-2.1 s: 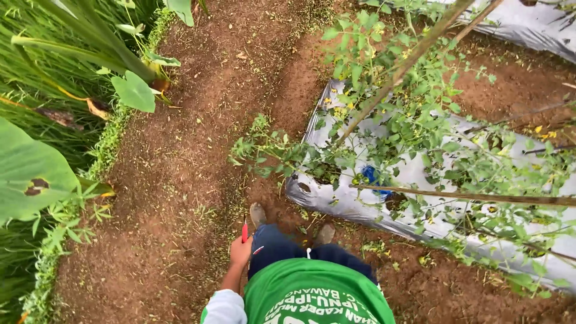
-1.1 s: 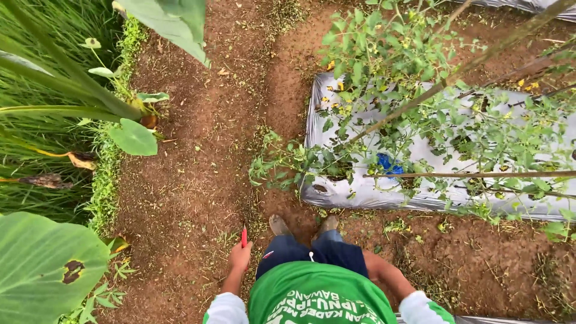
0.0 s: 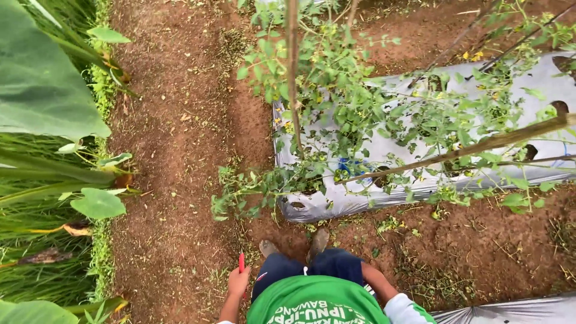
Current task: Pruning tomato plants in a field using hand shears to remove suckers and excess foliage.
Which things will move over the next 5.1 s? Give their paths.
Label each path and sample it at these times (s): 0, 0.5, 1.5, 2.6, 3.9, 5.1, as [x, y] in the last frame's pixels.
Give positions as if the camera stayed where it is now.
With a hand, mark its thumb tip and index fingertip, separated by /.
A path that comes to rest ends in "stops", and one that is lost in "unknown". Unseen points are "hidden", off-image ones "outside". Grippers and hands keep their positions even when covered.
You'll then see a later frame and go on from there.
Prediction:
red-handled pruning shears: [241, 262] [256, 258] [274, 251] [306, 241] [296, 212] hidden
long leafy tomato vine: [248, 191] [248, 191] [248, 191] [248, 191] [240, 195] [246, 205]
left hand: [249, 266]/[249, 275] [263, 264]/[262, 271] [285, 264]/[275, 255] [249, 232]/[251, 231] [268, 203]/[267, 198] [273, 215]/[273, 209]
right hand: [337, 285]/[336, 270] [352, 277]/[347, 267] [311, 240]/[313, 239] [287, 229]/[291, 233] [278, 206]/[278, 204] [273, 213]/[276, 205]

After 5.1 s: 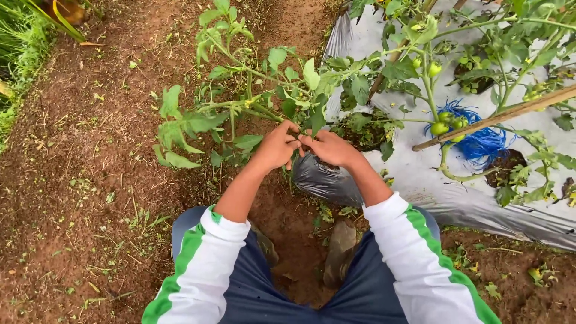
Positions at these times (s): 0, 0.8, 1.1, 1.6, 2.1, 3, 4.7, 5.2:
red-handled pruning shears: hidden hidden [344, 168] hidden hidden outside outside outside
long leafy tomato vine: [248, 101] [243, 96] [244, 95] [246, 96] [236, 83] [233, 86] [237, 89] [237, 89]
left hand: [295, 142]/[296, 132] [295, 140]/[297, 127] [295, 139]/[296, 127] [296, 140]/[295, 127] [288, 140]/[289, 127] [309, 149]/[301, 135] [370, 145]/[362, 130] [354, 123]/[359, 107]
right hand: [297, 134]/[304, 132] [303, 134]/[301, 124] [313, 140]/[306, 133] [301, 130]/[305, 123] [303, 133]/[308, 146] [439, 308]/[432, 315] outside unknown

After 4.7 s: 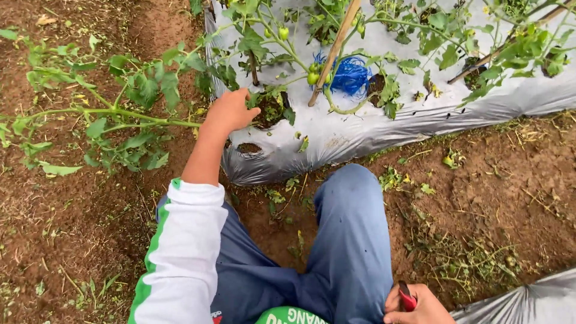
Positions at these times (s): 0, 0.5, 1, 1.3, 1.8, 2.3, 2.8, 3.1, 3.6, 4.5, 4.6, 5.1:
red-handled pruning shears: [407, 299] [442, 277] [477, 256] [463, 171] [306, 118] [312, 105] [308, 103] [308, 101] [309, 104] hidden hidden hidden
bunch of wilted tomato leaves: [275, 101] [275, 101] [275, 101] [261, 110] [284, 111] [296, 110] [301, 108] stops
left hand: [259, 110]/[248, 102] [251, 104]/[249, 90] [259, 109]/[260, 111] [272, 103]/[262, 97] [282, 122]/[272, 104] [282, 106]/[288, 100] [293, 103]/[295, 97] [296, 104]/[297, 99] [297, 105]/[298, 100] [299, 104]/[298, 99] [300, 104]/[298, 98] [302, 97]/[298, 95]

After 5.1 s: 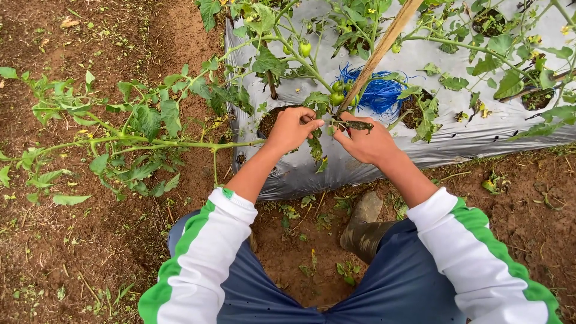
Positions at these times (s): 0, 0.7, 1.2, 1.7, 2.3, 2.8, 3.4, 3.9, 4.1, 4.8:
red-handled pruning shears: hidden hidden hidden hidden hidden hidden [340, 115] [338, 116] [338, 117] [341, 142]
bunch of wilted tomato leaves: [321, 131] [321, 130] [323, 129] [323, 129] [323, 129] [323, 129] [318, 126] [318, 127] [318, 128] [286, 123]
left hand: [321, 123]/[317, 118] [321, 118]/[318, 120] [322, 120]/[320, 124] [321, 122]/[319, 124] [322, 121]/[319, 121] [321, 120]/[318, 122] [318, 118]/[314, 120] [319, 119]/[316, 121] [320, 119]/[316, 119] [288, 127]/[276, 122]
right hand: [333, 127]/[344, 132] [339, 122]/[349, 127] [334, 118]/[348, 126] [332, 123]/[348, 129] [332, 122]/[343, 122] [338, 123]/[342, 114] [335, 123]/[345, 116] [335, 123]/[341, 122] [335, 123]/[338, 124] [340, 150]/[345, 144]

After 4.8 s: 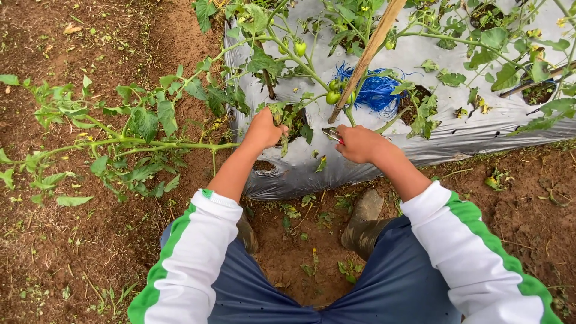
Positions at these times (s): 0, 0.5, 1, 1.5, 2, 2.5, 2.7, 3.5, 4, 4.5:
red-handled pruning shears: [338, 140] [363, 133] [360, 130] [361, 129] [326, 105] [375, 129] stops
bunch of wilted tomato leaves: [284, 121] [295, 124] [301, 128] [303, 128] [299, 116] [304, 116] [306, 119] [308, 123] stops
left hand: [286, 126]/[273, 121] [281, 138]/[277, 123] [286, 141]/[298, 124] [289, 142]/[301, 126] [297, 132]/[287, 109] [302, 131]/[294, 106] [301, 135]/[296, 109] [301, 139]/[303, 112] stops
right hand: [337, 147]/[343, 142] [313, 111]/[324, 111] [316, 121]/[323, 122] [319, 121]/[322, 121] [319, 104]/[327, 108] [312, 122]/[324, 123] [313, 124]/[326, 127] [320, 129]/[330, 130] stops

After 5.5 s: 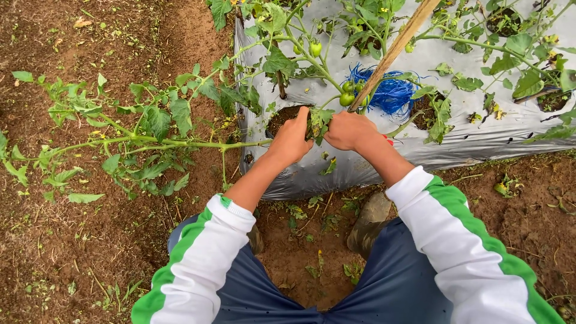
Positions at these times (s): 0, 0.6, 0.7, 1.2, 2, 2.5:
red-handled pruning shears: [386, 140] [330, 116] [328, 104] [327, 120] stops
bunch of wilted tomato leaves: [318, 123] [304, 116] [306, 127] [305, 129] [308, 131] [309, 130]
left hand: [310, 143]/[306, 112] [300, 130]/[294, 114] [304, 134]/[302, 121] [298, 127]/[302, 124] [305, 133]/[300, 125] [307, 135]/[303, 125]
right hand: [327, 131]/[335, 137] [322, 126]/[329, 123] [316, 113]/[320, 111] [325, 117]/[332, 116] [319, 118]/[324, 119] [318, 116]/[326, 116]

